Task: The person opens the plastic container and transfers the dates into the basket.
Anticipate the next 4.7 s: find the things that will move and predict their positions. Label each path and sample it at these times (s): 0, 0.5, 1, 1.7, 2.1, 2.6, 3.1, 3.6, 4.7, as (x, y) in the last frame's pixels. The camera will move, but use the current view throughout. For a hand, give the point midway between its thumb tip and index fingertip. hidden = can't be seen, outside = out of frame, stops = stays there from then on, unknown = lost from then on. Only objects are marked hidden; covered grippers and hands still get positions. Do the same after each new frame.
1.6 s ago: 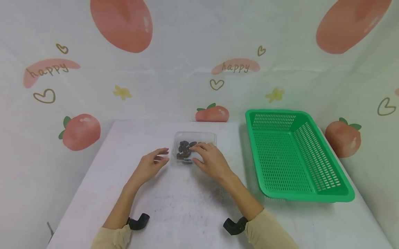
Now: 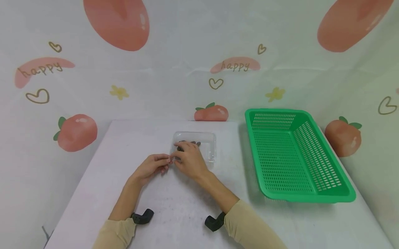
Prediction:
left hand: (169, 161) (168, 161) (170, 161) (169, 160) (168, 160) (169, 161) (171, 161) (169, 158) (174, 153)
right hand: (171, 160) (169, 161) (169, 159) (169, 154) (169, 150) (171, 140) (175, 127) (198, 116) (216, 122)

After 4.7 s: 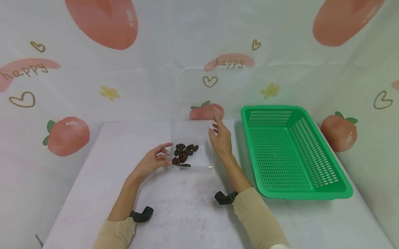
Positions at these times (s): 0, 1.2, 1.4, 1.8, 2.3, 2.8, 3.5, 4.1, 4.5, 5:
dark brown date: (189, 153) (189, 153) (189, 153) (189, 153) (189, 153) (186, 156) (184, 155) (181, 148) (190, 135) (209, 118)
right hand: (211, 121) (196, 141) (191, 146) (186, 149) (186, 153) (185, 157) (181, 156) (178, 145) (187, 133) (208, 117)

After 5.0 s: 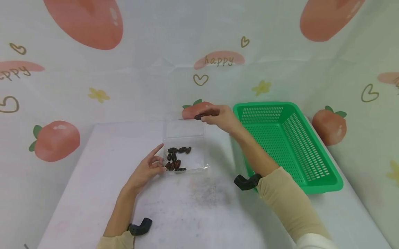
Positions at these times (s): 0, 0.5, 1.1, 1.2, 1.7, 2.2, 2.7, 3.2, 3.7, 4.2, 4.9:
dark brown date: (199, 117) (222, 110) (241, 112) (243, 113) (245, 118) (244, 124) (245, 128) stops
right hand: (200, 116) (222, 110) (243, 112) (245, 113) (248, 118) (247, 124) (246, 128) (248, 126) (249, 118) (239, 113) (219, 119)

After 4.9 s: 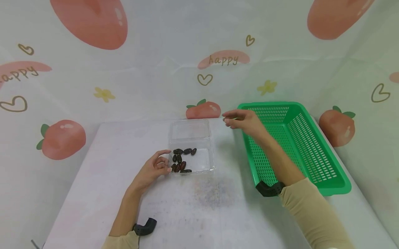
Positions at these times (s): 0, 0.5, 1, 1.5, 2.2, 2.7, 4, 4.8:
reddish brown date: (183, 166) (183, 166) (183, 166) (183, 166) (183, 166) (183, 166) (182, 165) (183, 155)
right hand: (223, 119) (211, 127) (200, 143) (192, 152) (183, 160) (183, 163) (179, 167) (183, 156)

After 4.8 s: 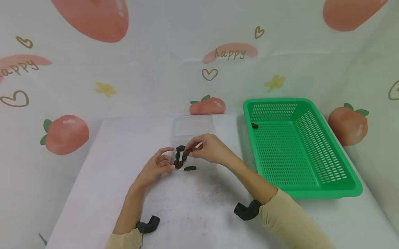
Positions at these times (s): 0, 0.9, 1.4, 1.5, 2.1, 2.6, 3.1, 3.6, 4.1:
reddish brown date: (186, 153) (225, 125) (242, 120) (246, 120) (260, 118) (264, 119) (265, 124) stops
right hand: (186, 155) (224, 125) (243, 121) (246, 120) (261, 117) (267, 119) (267, 123) (266, 125) (269, 121)

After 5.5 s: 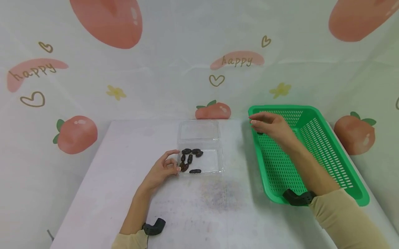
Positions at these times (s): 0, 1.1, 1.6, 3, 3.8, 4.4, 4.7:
slender dark brown date: (196, 171) (196, 171) (196, 171) (196, 171) (191, 168) (188, 156) (194, 152)
right hand: (250, 121) (209, 146) (196, 157) (192, 171) (187, 168) (187, 156) (193, 152)

